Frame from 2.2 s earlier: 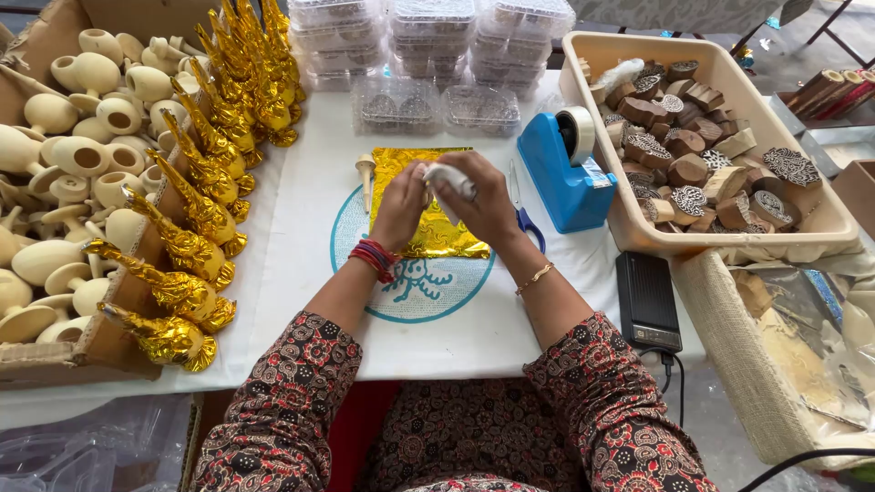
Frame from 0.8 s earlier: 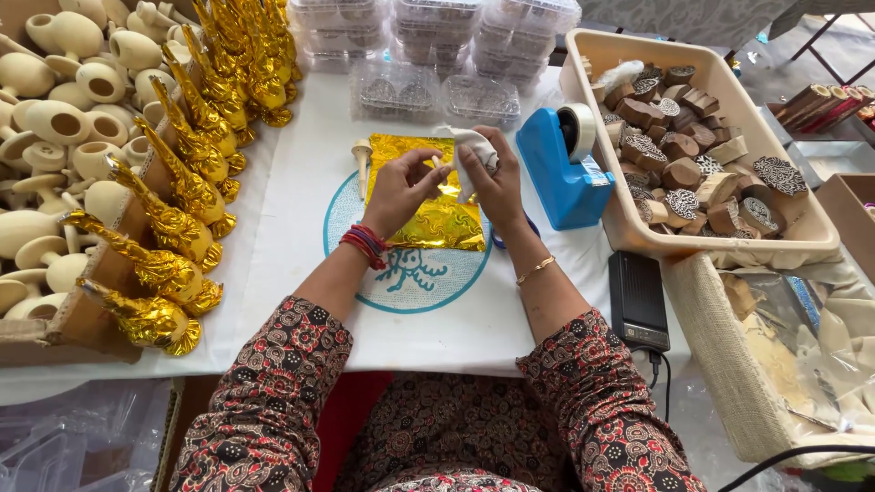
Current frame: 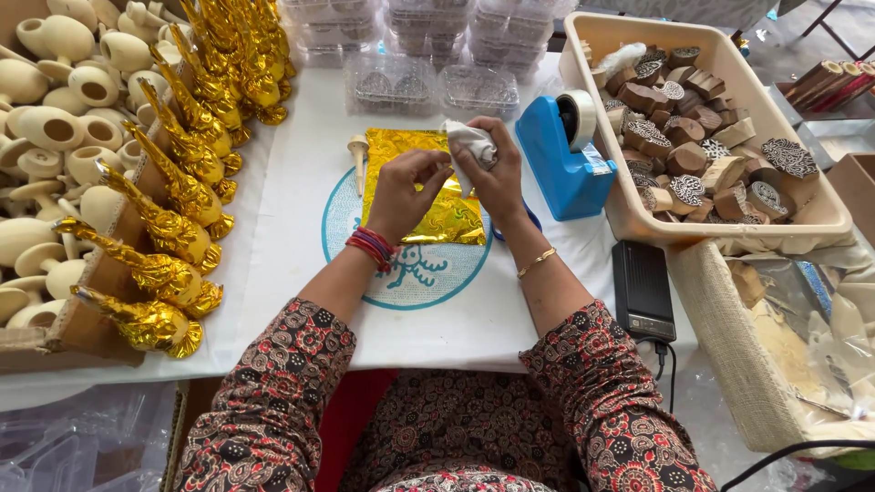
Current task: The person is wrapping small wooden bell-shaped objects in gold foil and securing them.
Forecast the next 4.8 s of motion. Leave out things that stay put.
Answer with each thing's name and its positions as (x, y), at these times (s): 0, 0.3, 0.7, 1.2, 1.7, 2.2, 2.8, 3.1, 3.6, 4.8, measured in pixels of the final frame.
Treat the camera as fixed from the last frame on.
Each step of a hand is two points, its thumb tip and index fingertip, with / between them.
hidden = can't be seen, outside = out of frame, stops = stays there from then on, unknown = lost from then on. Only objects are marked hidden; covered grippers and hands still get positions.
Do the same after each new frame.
right hand: (454, 145)/(465, 132) (460, 143)/(469, 131) (458, 144)/(469, 130) (464, 141)/(467, 131) (463, 140)/(466, 133) (462, 140)/(461, 133) (450, 149)/(462, 134) (464, 139)/(462, 134) (468, 136)/(465, 131) (474, 133)/(465, 130)

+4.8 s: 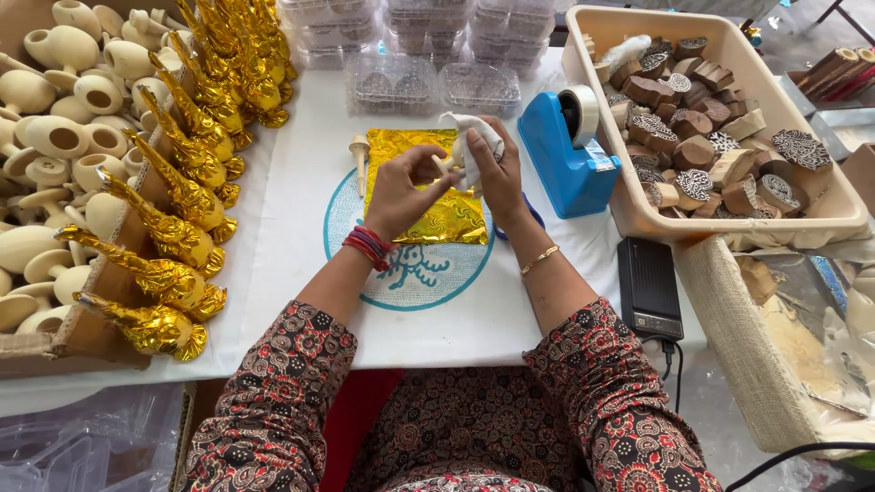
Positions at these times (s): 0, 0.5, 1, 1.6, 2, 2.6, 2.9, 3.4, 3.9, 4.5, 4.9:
white wiping cloth: (474, 144) (475, 143) (483, 141) (432, 153) (456, 157) (469, 158) (460, 156) (459, 145) (458, 147) (452, 160) (450, 176)
goblet-shaped wooden base: (453, 161) (454, 164) (449, 184) (397, 150) (419, 164) (439, 169) (424, 166) (347, 125) (336, 139) (322, 157) (322, 157)
tapered wooden spout: (360, 159) (360, 159) (360, 159) (360, 159) (360, 159) (360, 159) (360, 159) (360, 159) (360, 159) (390, 151) (408, 147)
left hand: (456, 179)/(446, 156) (457, 183)/(447, 146) (466, 202)/(451, 146) (425, 146)/(404, 130) (435, 147)/(434, 158) (464, 174)/(447, 144) (440, 150)/(443, 159) (377, 136)/(349, 107) (353, 128)/(311, 98) (360, 150)/(354, 138) (357, 155)/(352, 145)
right hand: (472, 131)/(464, 128) (474, 131)/(465, 128) (484, 126)/(466, 127) (428, 160)/(421, 141) (444, 159)/(443, 150) (479, 131)/(464, 138) (455, 147)/(452, 153) (451, 144)/(454, 139) (445, 146)/(452, 138) (454, 144)/(458, 130) (437, 161)/(440, 153)

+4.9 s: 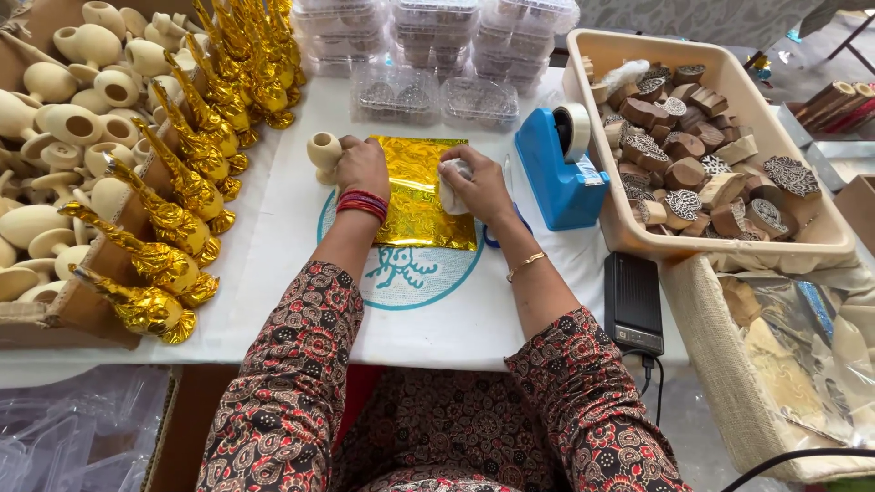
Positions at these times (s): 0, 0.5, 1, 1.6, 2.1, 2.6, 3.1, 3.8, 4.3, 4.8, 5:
white wiping cloth: (453, 183) (456, 182) (429, 167) (432, 179) (441, 175) (457, 178) (456, 169) (448, 155) (472, 169) stops
tapered wooden spout: (411, 151) (435, 147) (417, 153) hidden hidden (430, 152) (430, 148) (408, 133) (451, 167) (452, 167) (445, 166)
left hand: (366, 159)/(362, 149) (443, 156)/(439, 132) (416, 136)/(417, 135) (425, 143)/(427, 141) (431, 142)/(426, 143) (438, 161)/(441, 137) (429, 150)/(425, 124) (418, 131)/(405, 101) (456, 173)/(445, 170) (459, 173)/(456, 168) (455, 170)/(452, 161)
right hand: (440, 167)/(444, 160) (454, 154)/(434, 152) (431, 170)/(422, 153) (427, 181)/(416, 182) (430, 181)/(423, 170) (450, 165)/(437, 173) (457, 156)/(448, 171) (448, 163)/(445, 156) (475, 147)/(460, 160) stops

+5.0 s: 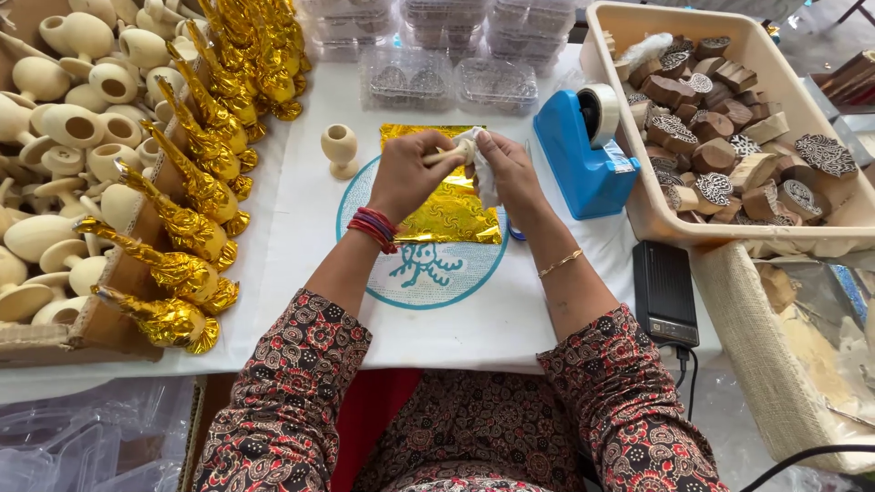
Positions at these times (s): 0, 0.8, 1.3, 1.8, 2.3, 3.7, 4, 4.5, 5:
white wiping cloth: (479, 161) (466, 178) (473, 167) (472, 168) (473, 175) (461, 177) (469, 153) (476, 123) (462, 126)
goblet-shaped wooden base: (339, 146) (339, 146) (339, 146) (349, 119) (344, 131) (343, 141) stops
tapered wooden spout: (450, 156) (442, 134) (456, 120) (453, 122) (458, 127) (422, 133) (439, 135) (438, 135) (427, 137)
left hand: (460, 158)/(456, 150) (442, 135)/(450, 133) (376, 132)/(314, 93) (346, 122)/(338, 95) (349, 135)/(343, 102) (424, 123)/(433, 116) (443, 137)/(441, 129) (451, 139)/(453, 127) (442, 144)/(442, 132)
right hand: (482, 134)/(464, 152) (460, 145)/(439, 152) (463, 142)/(458, 133) (460, 146)/(456, 133) (475, 140)/(448, 141) (457, 144)/(435, 136) (477, 135)/(464, 125) (466, 141)/(468, 119) (446, 147)/(446, 124)

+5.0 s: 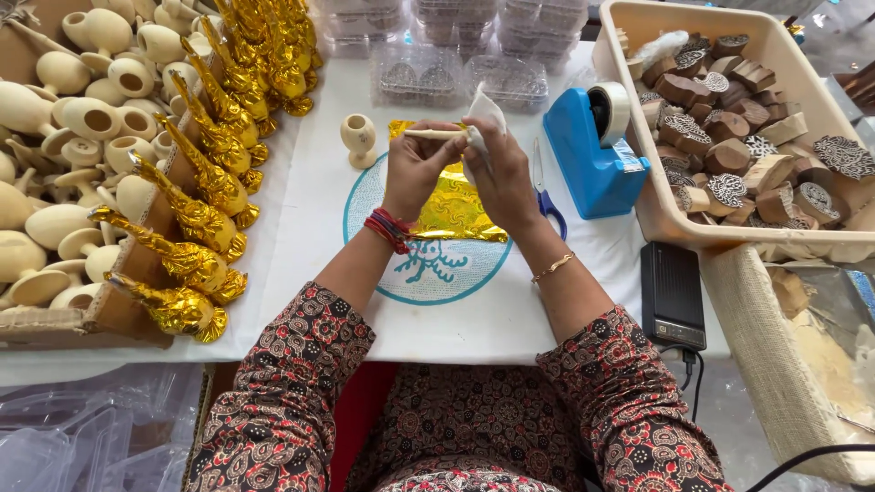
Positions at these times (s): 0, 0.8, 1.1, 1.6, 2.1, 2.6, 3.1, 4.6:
white wiping cloth: (483, 123) (488, 163) (490, 163) (491, 161) (520, 143) (568, 157) stops
tapered wooden spout: (446, 134) (345, 96) (353, 94) (352, 98) stops
gold foil sheet with silver back: (448, 184) (448, 184) (448, 184) (448, 184) (448, 184) (448, 184) (451, 182) (472, 184)
left hand: (461, 141)/(461, 129) (355, 92)/(351, 93) (362, 101)/(359, 99) (362, 107)/(356, 105) (366, 108)/(356, 106) (441, 137)/(440, 132) (453, 184)/(448, 175) (475, 170)/(453, 161)
right hand: (467, 144)/(467, 120) (488, 131)/(473, 142) (488, 131)/(475, 139) (483, 133)/(473, 141) (499, 136)/(507, 122) (476, 182)/(483, 155) (484, 175)/(485, 162) (512, 151)/(508, 140)

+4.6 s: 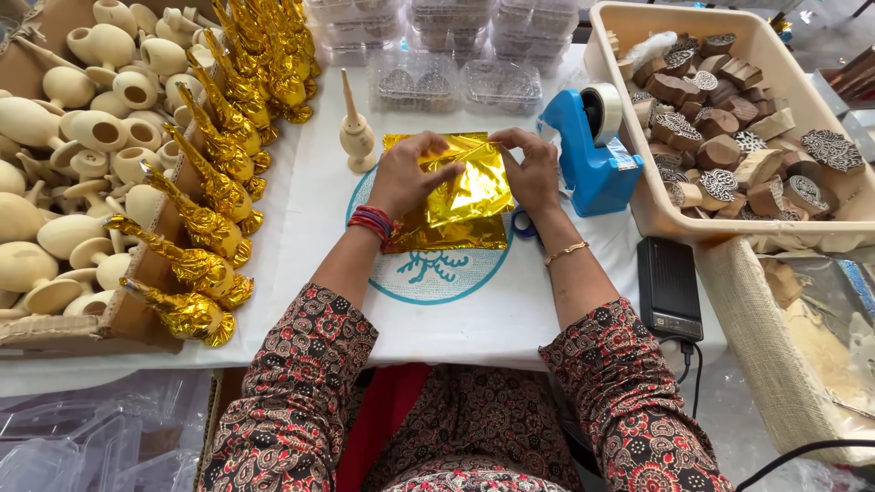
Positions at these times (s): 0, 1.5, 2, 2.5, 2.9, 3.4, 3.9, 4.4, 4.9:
goblet-shaped wooden base: (357, 142) (357, 142) (357, 142) (357, 142) (357, 142) (370, 128) (430, 167) (434, 173) (434, 177)
tapered wooden spout: (350, 105) (350, 105) (350, 105) (350, 105) (350, 105) (387, 91) (424, 121) (458, 148) (458, 151)
gold foil sheet with silver back: (458, 178) (424, 143) (383, 100) (442, 147) (447, 154) (436, 172) (452, 177) (450, 176) (446, 170)
gold foil sheet: hidden (454, 166) (425, 182) (419, 222) stops
left hand: (461, 166)/(441, 159) (405, 122)/(405, 133) (355, 91)/(360, 101) (393, 112)/(401, 118) (356, 100)/(289, 57) (382, 152)/(367, 115) (439, 185)/(417, 164) (433, 203)/(422, 158) (440, 207)/(423, 162)
right hand: (497, 146)/(493, 136) (487, 168)/(482, 152) (478, 181)/(471, 182) (487, 164)/(503, 95) (498, 148)/(500, 152) (487, 178)/(504, 139) (486, 203)/(490, 137) (488, 196)/(479, 154) (490, 186)/(477, 171)

